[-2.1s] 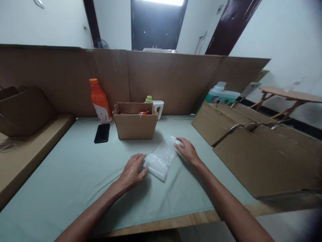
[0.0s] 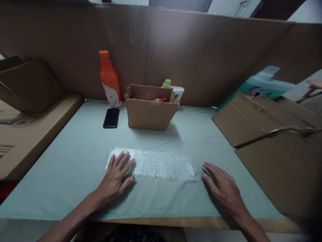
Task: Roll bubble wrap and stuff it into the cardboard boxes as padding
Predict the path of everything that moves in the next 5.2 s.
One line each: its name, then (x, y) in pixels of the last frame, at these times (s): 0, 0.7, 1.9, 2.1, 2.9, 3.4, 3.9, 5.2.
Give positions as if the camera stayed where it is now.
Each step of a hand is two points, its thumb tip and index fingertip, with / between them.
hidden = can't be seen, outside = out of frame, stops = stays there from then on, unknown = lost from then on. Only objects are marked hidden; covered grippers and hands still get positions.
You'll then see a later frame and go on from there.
bubble wrap strip: (151, 165) (160, 178) (146, 154) (146, 163) (146, 175) (147, 185) (149, 187) hidden
cardboard box with red and yellow snack bag: (151, 110) (151, 110) (151, 110) (151, 110) (151, 110) (151, 110) (151, 110) (151, 151)
left hand: (131, 176)/(134, 162) (127, 141)/(130, 137) (139, 169)/(139, 151) (142, 191)/(145, 172) (136, 183)/(140, 171) (135, 185)/(139, 171) (136, 190)/(143, 170) (125, 174)/(138, 167)
right hand: (204, 174)/(200, 166) (185, 208)/(179, 178) (159, 181)/(152, 175) (154, 185)/(150, 184) (156, 187)/(153, 177) (154, 185)/(151, 174) (155, 190)/(151, 174) unknown

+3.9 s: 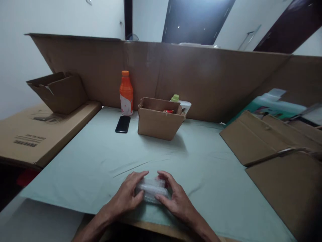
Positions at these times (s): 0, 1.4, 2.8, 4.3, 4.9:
bubble wrap strip: (152, 189) hidden (146, 154) hidden hidden
cardboard box with red and yellow snack bag: (159, 120) (158, 152) (121, 147) (254, 141) (241, 138)
left hand: (140, 191)/(148, 172) (134, 169)/(146, 164) (115, 168)/(106, 154) unknown

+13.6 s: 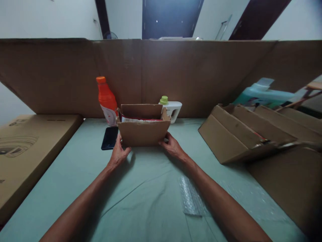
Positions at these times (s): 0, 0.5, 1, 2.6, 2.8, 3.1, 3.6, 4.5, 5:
bubble wrap strip: (216, 198) (223, 200) (167, 203) (150, 217) (148, 219) (142, 192) (142, 186) (143, 202) (145, 198)
left hand: (130, 146)/(122, 130) (129, 221)/(132, 203) (127, 190)/(123, 171) (137, 158)/(140, 146) (130, 207)/(144, 192) (134, 226)/(137, 196) (135, 204)/(134, 177) (131, 231)/(138, 212) (127, 219)/(120, 196)
right hand: (159, 141)/(159, 131) (188, 202)/(184, 190) (162, 210)/(155, 195) outside outside (172, 231)/(161, 202) (155, 220)/(145, 210) (153, 223)/(145, 216) (153, 215)/(146, 203)

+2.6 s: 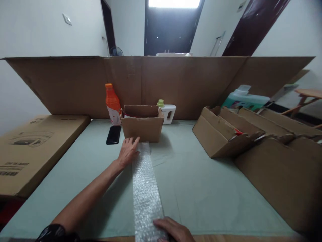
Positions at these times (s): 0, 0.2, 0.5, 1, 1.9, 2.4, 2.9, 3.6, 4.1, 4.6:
cardboard box with white and red snack bag: (143, 124) (143, 124) (143, 124) (143, 124) (143, 124) (143, 124) (143, 124) (143, 123) (142, 158) (137, 156)
bubble wrap strip: (146, 192) (144, 192) (140, 172) (140, 170) (140, 181) (142, 178) (141, 196) (172, 181) (164, 140) (135, 159)
left hand: (137, 148)/(140, 139) (130, 183)/(142, 172) (133, 196)/(136, 176) (134, 185)/(134, 164) (131, 202)/(136, 187) (128, 192)/(122, 178) (141, 204)/(133, 177) (134, 123)/(136, 125) (121, 177)/(130, 170) (113, 178)/(110, 162)
right hand: (161, 241)/(152, 219) (160, 233)/(154, 221) (161, 193)/(155, 179) (151, 196)/(142, 188) (148, 197)/(142, 191) (149, 190)/(143, 182) (147, 203)/(146, 181) (177, 177)/(178, 176) (159, 145)/(158, 146) (152, 150)/(145, 145)

